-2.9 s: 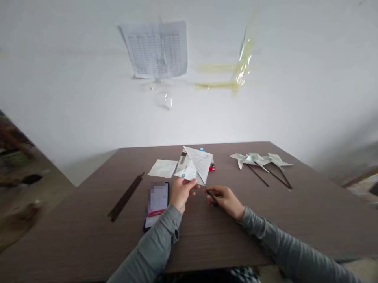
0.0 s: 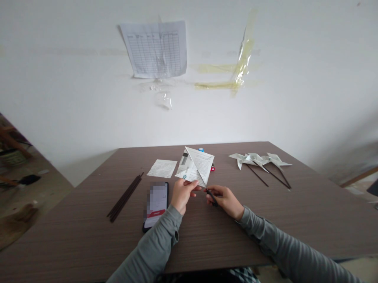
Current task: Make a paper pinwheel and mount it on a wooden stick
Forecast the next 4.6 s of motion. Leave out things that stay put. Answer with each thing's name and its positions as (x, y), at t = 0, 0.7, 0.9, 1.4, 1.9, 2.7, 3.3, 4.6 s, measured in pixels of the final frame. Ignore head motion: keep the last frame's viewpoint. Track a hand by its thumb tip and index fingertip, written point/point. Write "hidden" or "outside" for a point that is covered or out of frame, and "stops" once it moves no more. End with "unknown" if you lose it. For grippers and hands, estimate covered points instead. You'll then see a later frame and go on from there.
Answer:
printed paper square with diagonal slits: (196, 167) (196, 167) (196, 167) (196, 168) (196, 168) (196, 169) (196, 170) (199, 183)
left hand: (202, 181)/(194, 182) (204, 180)/(196, 181) (203, 180)/(196, 181) (203, 181)/(196, 181) (204, 181)/(196, 182) (204, 181)/(196, 182) (202, 182)/(195, 182) (193, 191)/(198, 187)
right hand: (200, 197)/(203, 195) (200, 197)/(203, 195) (200, 196)/(203, 195) (201, 196)/(203, 194) (201, 196)/(204, 194) (200, 197)/(204, 194) (201, 197)/(205, 195) (210, 203)/(213, 201)

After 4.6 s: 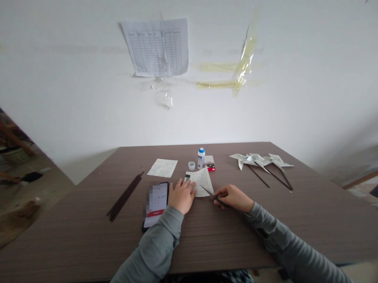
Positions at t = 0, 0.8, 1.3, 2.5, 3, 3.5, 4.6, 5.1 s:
black-handled scissors: (213, 196) (217, 181) (208, 183) (203, 185) (201, 185) (188, 181) (181, 175) (179, 173)
left hand: (193, 191)/(198, 187) (195, 195)/(199, 187) (197, 196)/(199, 188) (198, 197)/(201, 191) (196, 197)/(201, 197) (184, 189)/(192, 191) (182, 184)/(187, 182) (180, 181)/(182, 175)
right hand: (210, 203)/(213, 201) (219, 190)/(217, 184) (213, 187)/(209, 185) (214, 187)/(209, 190) (212, 191)/(205, 187) stops

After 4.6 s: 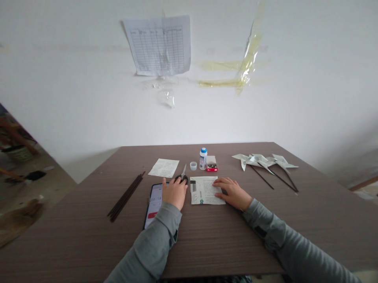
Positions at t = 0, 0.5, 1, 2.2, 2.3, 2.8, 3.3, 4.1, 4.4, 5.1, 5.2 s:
left hand: (184, 185)/(188, 182) (182, 182)/(183, 176) (182, 182)/(186, 176) (197, 192)/(200, 183) (198, 193)/(200, 184) (198, 196)/(201, 186) (194, 194)/(200, 188) stops
right hand: (216, 194)/(209, 187) (215, 194)/(209, 188) (215, 194)/(209, 188) (213, 192)/(205, 180) (212, 193)/(203, 182) (213, 196)/(207, 185) (213, 196)/(212, 187) (216, 176)/(209, 168) (207, 168)/(199, 160) (207, 165)/(198, 159) (208, 163)/(198, 157)

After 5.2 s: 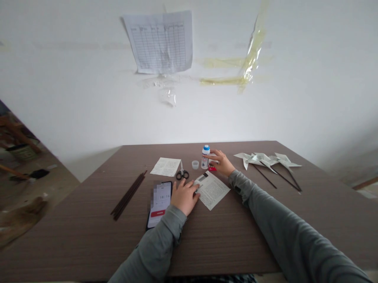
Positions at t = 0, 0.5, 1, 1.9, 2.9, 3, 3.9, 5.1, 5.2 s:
glue bottle with blue top: (206, 157) (223, 166) (231, 165) (220, 174) (217, 175) (216, 177) (218, 176) (224, 171) (227, 169)
left hand: (196, 194)/(201, 186) (196, 195)/(200, 187) (198, 195)/(200, 189) (204, 199)/(206, 190) stops
right hand: (210, 162)/(200, 156) (222, 165)/(218, 159) (221, 168)/(220, 162) (212, 181)/(216, 181) (211, 182)/(216, 184) (210, 183)/(214, 184) (211, 184)/(215, 184) (216, 175)/(215, 167) (220, 173)/(216, 163)

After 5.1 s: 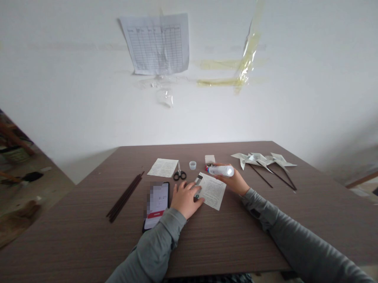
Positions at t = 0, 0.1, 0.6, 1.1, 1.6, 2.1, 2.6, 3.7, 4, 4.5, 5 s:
glue bottle with blue top: (220, 171) (223, 169) (222, 165) (223, 165) (222, 167) (222, 167) (222, 166) (201, 160) stops
left hand: (200, 199)/(203, 189) (200, 200)/(203, 189) (199, 200)/(201, 189) (199, 200)/(201, 189) (199, 200)/(201, 189) (199, 200)/(202, 189) (197, 201)/(199, 189) (194, 200)/(196, 188) (194, 200)/(196, 188) (194, 198)/(195, 188) (192, 197)/(193, 187)
right hand: (213, 175)/(212, 167) (216, 173)/(213, 164) (228, 166)/(219, 161) (227, 167)/(216, 165) (223, 169)/(216, 168) (217, 169)/(224, 163) (216, 167)/(222, 163) (198, 161)/(201, 157) (199, 161)/(201, 157) (207, 168)/(207, 163) (211, 196)/(209, 197)

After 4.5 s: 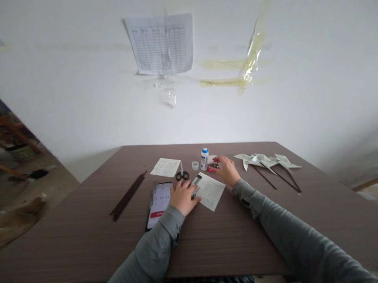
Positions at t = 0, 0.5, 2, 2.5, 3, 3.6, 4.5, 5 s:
left hand: (197, 199)/(198, 188) (195, 197)/(196, 188) (197, 197)/(197, 188) (200, 200)/(202, 189) (201, 201)/(206, 188) stops
right hand: (211, 169)/(211, 163) (215, 197)/(212, 198) (216, 192)/(210, 195) (213, 189)/(210, 190) (213, 188)/(211, 191) (213, 189)/(210, 192) (213, 192)/(207, 191) (212, 193)/(207, 191)

